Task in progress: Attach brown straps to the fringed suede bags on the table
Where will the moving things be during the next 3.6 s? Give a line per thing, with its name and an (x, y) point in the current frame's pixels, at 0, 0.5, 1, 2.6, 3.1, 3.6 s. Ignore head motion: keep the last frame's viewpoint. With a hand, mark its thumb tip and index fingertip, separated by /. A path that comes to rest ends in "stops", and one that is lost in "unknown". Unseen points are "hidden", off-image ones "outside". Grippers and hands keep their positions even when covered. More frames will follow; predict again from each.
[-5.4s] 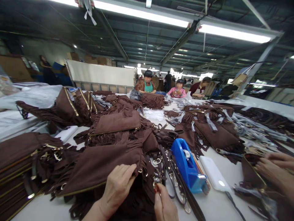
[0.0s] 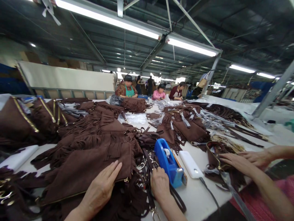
brown strap with metal clasps: (151, 184) (146, 198) (141, 206) (144, 192) (133, 179) (129, 176)
left hand: (109, 178)/(121, 165) (144, 186)/(147, 194) (140, 193)/(142, 203) (129, 172)/(133, 171) (124, 176)/(126, 181) (125, 175)/(128, 179)
right hand: (156, 173)/(153, 173) (157, 201)/(152, 196) unknown

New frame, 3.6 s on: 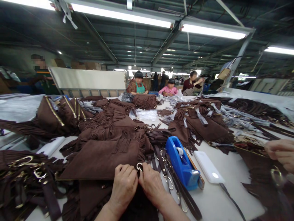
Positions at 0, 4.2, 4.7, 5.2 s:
brown fringed suede bag: (103, 160) outside stops
brown fringed suede bag: (96, 193) (103, 177) (104, 181) (104, 186)
left hand: (135, 171)/(138, 176) (90, 172)/(91, 170) unknown

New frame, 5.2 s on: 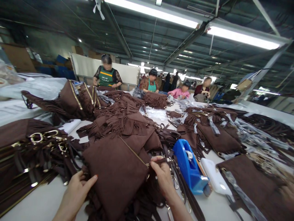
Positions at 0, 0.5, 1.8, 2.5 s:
brown fringed suede bag: (117, 171) (117, 171) (105, 166) (105, 167)
right hand: (153, 164)/(152, 163) (149, 176)/(148, 178) (146, 179)/(140, 181) (168, 158)/(166, 154)

